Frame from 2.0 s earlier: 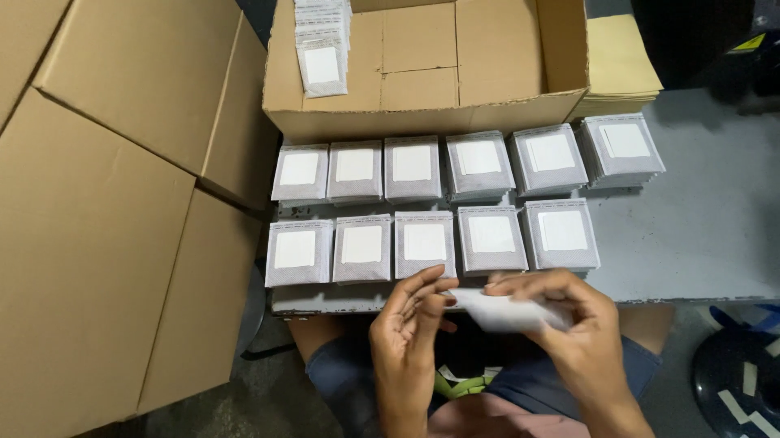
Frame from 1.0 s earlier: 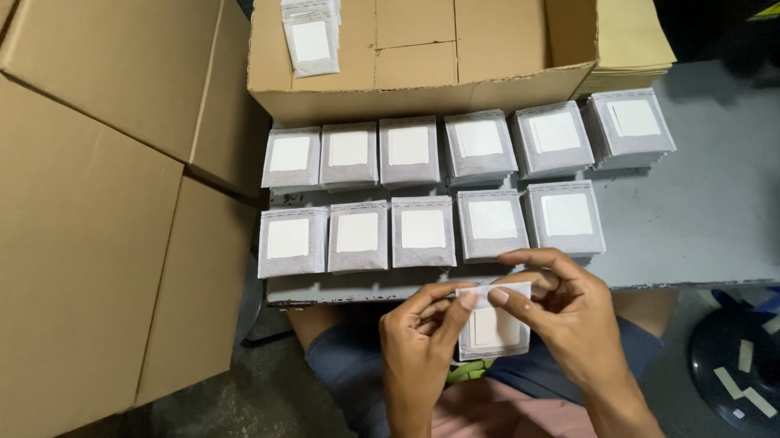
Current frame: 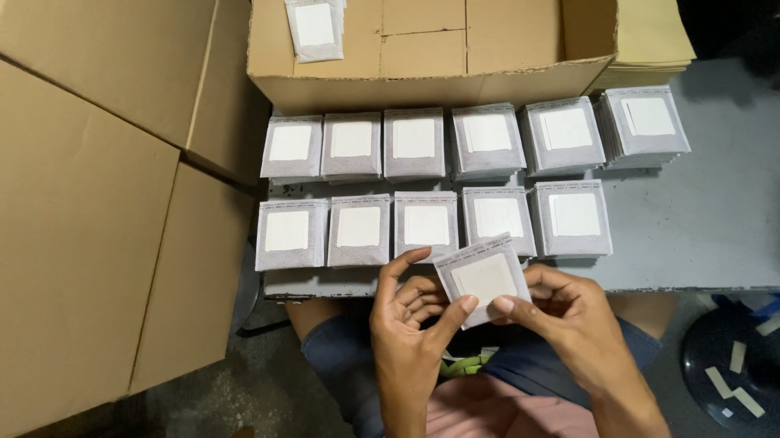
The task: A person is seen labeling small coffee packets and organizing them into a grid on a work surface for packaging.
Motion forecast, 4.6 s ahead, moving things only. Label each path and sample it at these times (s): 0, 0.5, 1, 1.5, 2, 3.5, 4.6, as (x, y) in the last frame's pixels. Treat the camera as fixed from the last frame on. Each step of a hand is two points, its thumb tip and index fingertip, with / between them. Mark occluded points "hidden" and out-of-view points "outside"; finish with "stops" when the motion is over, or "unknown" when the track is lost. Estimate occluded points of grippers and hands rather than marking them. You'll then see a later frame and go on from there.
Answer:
grey coffee packet with white label: (483, 281) (487, 297) (480, 313) (500, 322) (556, 281) (584, 220) (575, 229)
left hand: (473, 300)/(429, 252) (477, 312)/(440, 269) (469, 335)/(435, 301) (482, 340)/(453, 316) (495, 339)/(469, 327) (512, 288)/(510, 272) (310, 105)/(313, 92)
right hand: (498, 302)/(501, 300) (505, 309)/(501, 295) (499, 323)/(492, 305) (519, 326)/(514, 312) (588, 300)/(603, 267) (587, 247)/(596, 215) (443, 191)/(442, 161)

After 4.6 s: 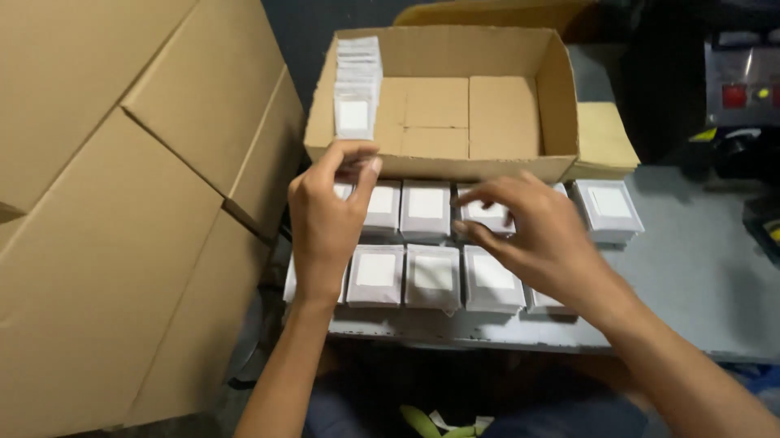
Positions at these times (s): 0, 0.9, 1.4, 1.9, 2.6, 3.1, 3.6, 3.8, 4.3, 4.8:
grey coffee packet with white label: (353, 116) (359, 113) (403, 77) (428, 222) (502, 347) (519, 361) (505, 353) (510, 380) (493, 364) (483, 358)
left hand: (373, 163)/(376, 156) (323, 105)/(337, 90) (313, 106)/(321, 92) (418, 201)/(411, 197) (476, 324)/(483, 323) (508, 384)/(496, 363) (494, 378)/(480, 360) (466, 370)/(481, 346) (477, 357)/(457, 322) (465, 345)/(458, 332)
right hand: (458, 231)/(456, 211) (357, 118)/(382, 110) (414, 87)/(424, 80) (448, 231)/(456, 218) (518, 321)/(514, 331) (516, 379)/(515, 355) (518, 377)/(518, 348) (525, 375)/(525, 380) (506, 352)/(516, 325) (498, 340)/(505, 323)

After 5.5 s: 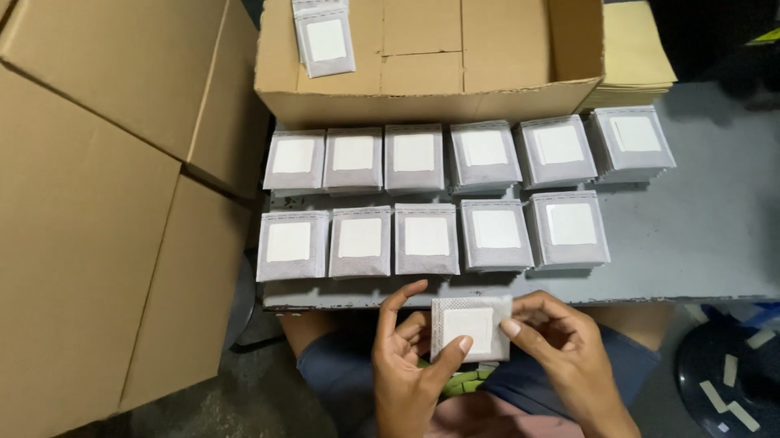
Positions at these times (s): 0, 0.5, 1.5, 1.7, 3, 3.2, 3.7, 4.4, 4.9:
grey coffee packet with white label: (470, 328) (499, 323) (528, 319) (617, 275) (649, 219) (648, 221) (644, 226) stops
grey coffee packet with white label: (325, 43) (325, 43) (325, 43) (325, 43) (325, 43) (325, 43) (325, 43) (330, 40) (338, 27)
left hand: (465, 339)/(425, 285) (490, 346)/(448, 288) (528, 350)/(487, 299) (532, 353)/(506, 315) (528, 332)/(513, 310) (518, 327)/(506, 305) (355, 96)/(356, 87) (318, 30)/(323, 28) (292, 14)/(309, 2)
right hand: (505, 321)/(504, 318) (534, 320)/(537, 323) (541, 333)/(541, 313) (634, 292)/(644, 277) (623, 246)/(663, 222) (631, 249)/(668, 220) (588, 119)/(596, 80) (347, 48)/(360, 32) (353, 34)/(359, 18)

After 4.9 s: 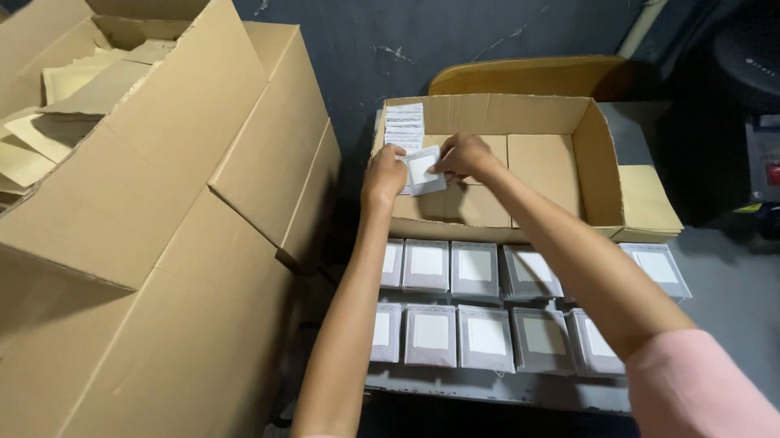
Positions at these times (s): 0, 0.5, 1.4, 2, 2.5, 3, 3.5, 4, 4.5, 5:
grey coffee packet with white label: (423, 170) (507, 221) (556, 399) (554, 388) (525, 355) (518, 351) (543, 372) (547, 374) (545, 372) (520, 369)
left hand: (394, 162)/(404, 154) (445, 228)/(430, 203) (555, 415)/(539, 407) (541, 385)/(528, 378) (523, 365)/(500, 348) (511, 359)/(491, 346) (544, 383)/(527, 365) (542, 385)/(527, 382) (541, 381)/(526, 367) (496, 352)/(493, 354)
right hand: (432, 175)/(437, 163) (527, 228)/(534, 212) (568, 382)/(557, 364) (556, 361)/(569, 384) (557, 369)/(532, 351) (551, 374)/(555, 353) (557, 372)/(559, 362) (568, 366)/(563, 349) (552, 377)/(553, 367) (538, 393)/(523, 367)

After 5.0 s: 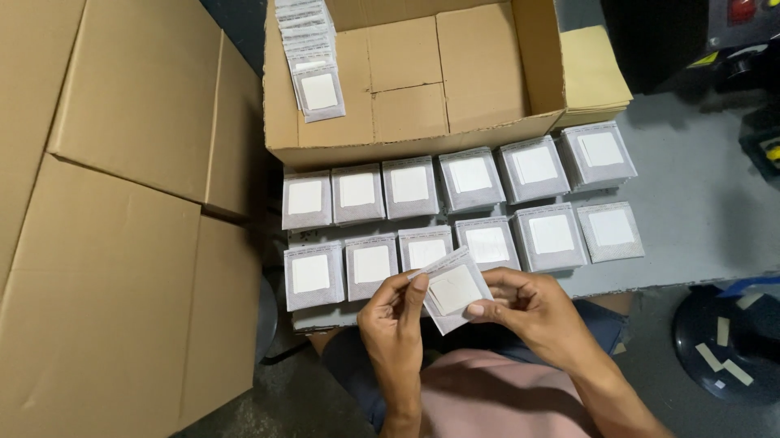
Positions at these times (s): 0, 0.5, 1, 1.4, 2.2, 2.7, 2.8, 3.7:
grey coffee packet with white label: (453, 290) (451, 289) (468, 299) (468, 311) (467, 284) (596, 223) (641, 213) (619, 228)
left hand: (423, 281)/(426, 279) (415, 279)/(421, 275) (458, 290)/(432, 252) (458, 284)/(456, 297) (456, 294)/(420, 253) (469, 295)/(450, 267) (477, 299)/(460, 270) (489, 301)/(478, 275)
right hand: (471, 311)/(459, 286) (482, 308)/(468, 267) (512, 270)/(500, 274) (482, 291)/(488, 260) (521, 282)/(511, 275) (611, 233)/(637, 201) (659, 219)/(688, 197) (630, 232)/(649, 219)

